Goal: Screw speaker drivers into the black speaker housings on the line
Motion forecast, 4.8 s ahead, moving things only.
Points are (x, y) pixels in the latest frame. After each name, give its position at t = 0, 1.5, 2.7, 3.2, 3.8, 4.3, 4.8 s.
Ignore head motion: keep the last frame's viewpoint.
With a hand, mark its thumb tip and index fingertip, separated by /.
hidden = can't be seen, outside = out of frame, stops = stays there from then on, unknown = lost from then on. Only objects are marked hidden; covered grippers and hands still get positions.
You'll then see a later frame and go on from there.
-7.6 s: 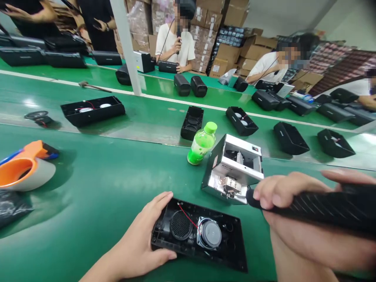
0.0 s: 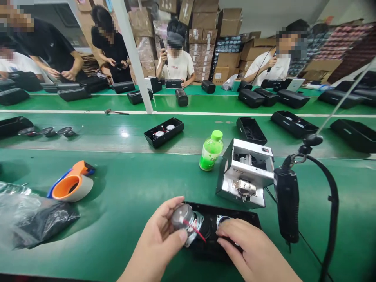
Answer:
black electric screwdriver: (287, 204) (287, 204) (299, 192) (307, 203) (315, 179) (315, 182) (289, 207)
black speaker housing: (222, 230) (222, 230) (226, 232) (225, 231) (237, 248) (241, 250) (240, 249)
silver speaker driver with red wire: (186, 222) (205, 224) (205, 224) (204, 224) (216, 238) stops
left hand: (184, 228)/(183, 199) (199, 234)/(204, 221) (197, 233)/(202, 215) (196, 234)/(203, 212) (211, 258)/(213, 221) (215, 260)/(219, 231) (214, 257)/(221, 233)
right hand: (224, 236)/(217, 238) (223, 233)/(217, 241) (284, 203)/(315, 185) (310, 195)/(292, 185) (339, 207)/(273, 167) (367, 173)/(290, 154) (370, 230)/(267, 191)

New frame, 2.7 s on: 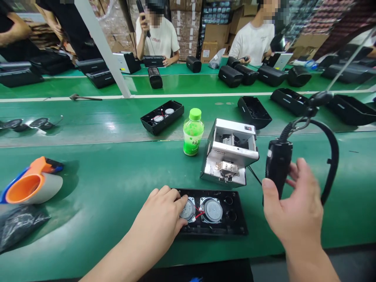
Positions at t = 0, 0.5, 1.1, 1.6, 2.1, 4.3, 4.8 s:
black electric screwdriver: (277, 168) (284, 178) (294, 151) (293, 155) (263, 188) (319, 169) (284, 141)
black speaker housing: (209, 213) (207, 213) (217, 227) (221, 228) stops
silver speaker driver with red wire: (187, 208) (186, 210) (196, 220) stops
left hand: (180, 218)/(186, 200) (178, 219)/(186, 197) (193, 239)/(195, 205) (197, 240)/(202, 213) (197, 237)/(204, 214) (198, 235)/(201, 213) (195, 232)/(201, 213)
right hand: (263, 180)/(293, 159) (287, 170)/(272, 162) (319, 183)/(252, 144) (352, 139)/(269, 128) (351, 206)/(242, 171) unknown

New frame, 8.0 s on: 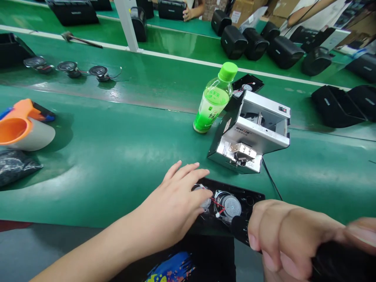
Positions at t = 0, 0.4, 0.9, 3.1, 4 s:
black electric screwdriver: (326, 257) (297, 238) (284, 242) hidden (223, 159)
black speaker housing: (223, 208) (220, 205) (219, 205) (211, 206) hidden
left hand: (197, 207)/(211, 198) (196, 206)/(203, 191) (198, 207)/(201, 192) (197, 235)/(185, 162) unknown
right hand: (341, 230)/(317, 270) (301, 204)/(286, 257) (278, 253)/(266, 245) unknown

